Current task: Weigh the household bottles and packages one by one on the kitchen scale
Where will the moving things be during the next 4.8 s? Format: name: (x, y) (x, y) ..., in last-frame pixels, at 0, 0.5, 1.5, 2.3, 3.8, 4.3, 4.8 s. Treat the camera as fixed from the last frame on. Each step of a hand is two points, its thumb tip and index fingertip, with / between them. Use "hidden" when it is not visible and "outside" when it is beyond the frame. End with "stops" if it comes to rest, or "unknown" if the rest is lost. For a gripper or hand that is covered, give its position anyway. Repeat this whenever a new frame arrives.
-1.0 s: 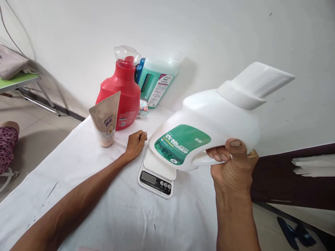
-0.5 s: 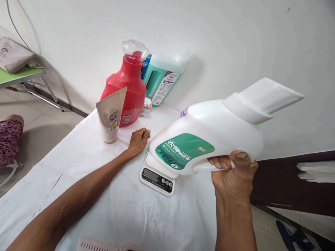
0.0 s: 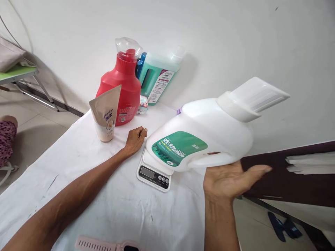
white detergent jug with green label: (204, 132) (204, 132) (204, 132) (202, 132) (247, 140) stops
right hand: (263, 164)/(220, 156) (206, 164)/(191, 169) (203, 163)/(191, 171) (227, 142)/(222, 159) (258, 143)/(250, 151) unknown

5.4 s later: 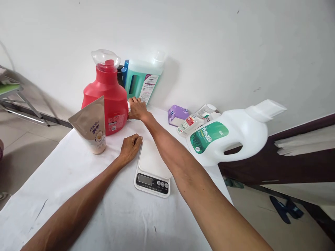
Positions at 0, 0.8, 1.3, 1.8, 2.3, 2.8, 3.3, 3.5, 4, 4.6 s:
pack of wet wipes: (129, 107) (146, 118) (165, 125) (161, 150) (160, 152) (160, 152) (160, 152) (160, 152) (160, 152) (164, 151)
left hand: (142, 137)/(140, 146) (142, 137)/(140, 146) (142, 137)/(140, 146) (137, 132)/(136, 141) (138, 133)/(133, 143) (140, 134)/(134, 143) (141, 134)/(134, 143) (142, 133)/(134, 143) (159, 149)/(152, 121) (156, 161)/(165, 140)
right hand: (126, 116)/(127, 105) (146, 126)/(153, 116) (167, 129)/(173, 124) (163, 160)/(174, 148) (185, 160)/(184, 148) (201, 163)/(186, 174) (200, 161)/(187, 175) (200, 160)/(187, 174) (204, 159)/(189, 172) (209, 158)/(194, 172)

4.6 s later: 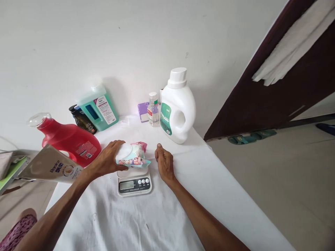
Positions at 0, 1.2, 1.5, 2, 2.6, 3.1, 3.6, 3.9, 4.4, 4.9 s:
pack of wet wipes: (132, 155) (144, 100) (140, 107) stops
beige Rejoice conditioner tube: (52, 166) (52, 166) (52, 166) (52, 166) (59, 160) (113, 134) (117, 136) stops
left hand: (126, 167)/(126, 146) (147, 109)/(140, 96) (150, 133)/(145, 119) (64, 169)/(10, 176) (77, 160)/(75, 160) (125, 141)/(125, 141) (110, 145)/(118, 141) (92, 157)/(105, 153) (98, 156)/(110, 157) (101, 155)/(112, 157)
right hand: (160, 143)/(160, 159) (160, 143)/(158, 158) (158, 144)/(156, 159) (154, 146)/(155, 162) (155, 144)/(157, 160) (157, 143)/(158, 160) (156, 144)/(157, 160) (155, 145)/(156, 161) stops

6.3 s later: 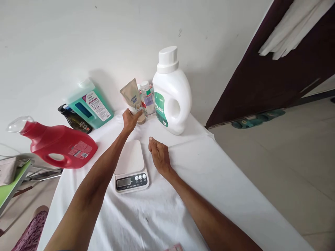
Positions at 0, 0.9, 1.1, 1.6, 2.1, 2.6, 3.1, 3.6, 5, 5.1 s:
red detergent jug with clear cap: (63, 145) (63, 145) (60, 147) (60, 149) (73, 140) (106, 137) (105, 138) (108, 135) stops
left hand: (143, 110)/(138, 109) (37, 151)/(19, 154) (49, 150)/(52, 158) (53, 148)/(51, 165) (52, 155)/(60, 168) (91, 148)/(87, 162) (63, 146)/(87, 153) (91, 155)/(96, 168) (99, 155)/(98, 170) (99, 155)/(99, 169)

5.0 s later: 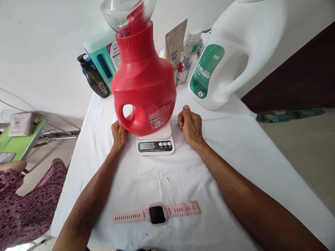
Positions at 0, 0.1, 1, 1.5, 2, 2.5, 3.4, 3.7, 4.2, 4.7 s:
red detergent jug with clear cap: (143, 89) (143, 89) (144, 87) (170, 47) (182, 54) (176, 64) stops
dark pump bottle: (95, 78) (95, 78) (95, 78) (95, 78) (95, 78) (95, 78) (94, 79) (95, 78) (103, 90) (146, 103)
left hand: (124, 115)/(120, 131) (124, 115)/(121, 130) (133, 91)/(121, 114) (156, 32)/(139, 70) (160, 39)/(151, 69) (151, 48)/(152, 70) (102, 82)/(90, 80) (103, 83)/(92, 84) (113, 93)/(105, 93) (158, 112)/(145, 104)

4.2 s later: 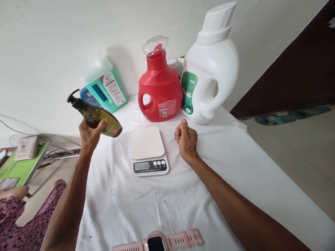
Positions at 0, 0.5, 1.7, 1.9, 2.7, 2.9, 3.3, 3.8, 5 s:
dark pump bottle: (98, 117) (136, 128) (140, 127) (140, 127) (137, 129) (138, 129) (119, 99) (131, 86) (134, 82)
left hand: (106, 120)/(100, 119) (146, 136)/(134, 128) (120, 128)/(125, 137) (121, 127)/(125, 137) (143, 146)/(133, 131) (146, 144)/(138, 138) (130, 109)/(121, 107) (140, 96)/(132, 95) unknown
right hand: (186, 117)/(180, 138) (187, 117)/(180, 138) (180, 120)/(177, 140) (180, 120)/(177, 140) (180, 121)/(177, 139) (180, 121)/(177, 139) (178, 120)/(177, 139) stops

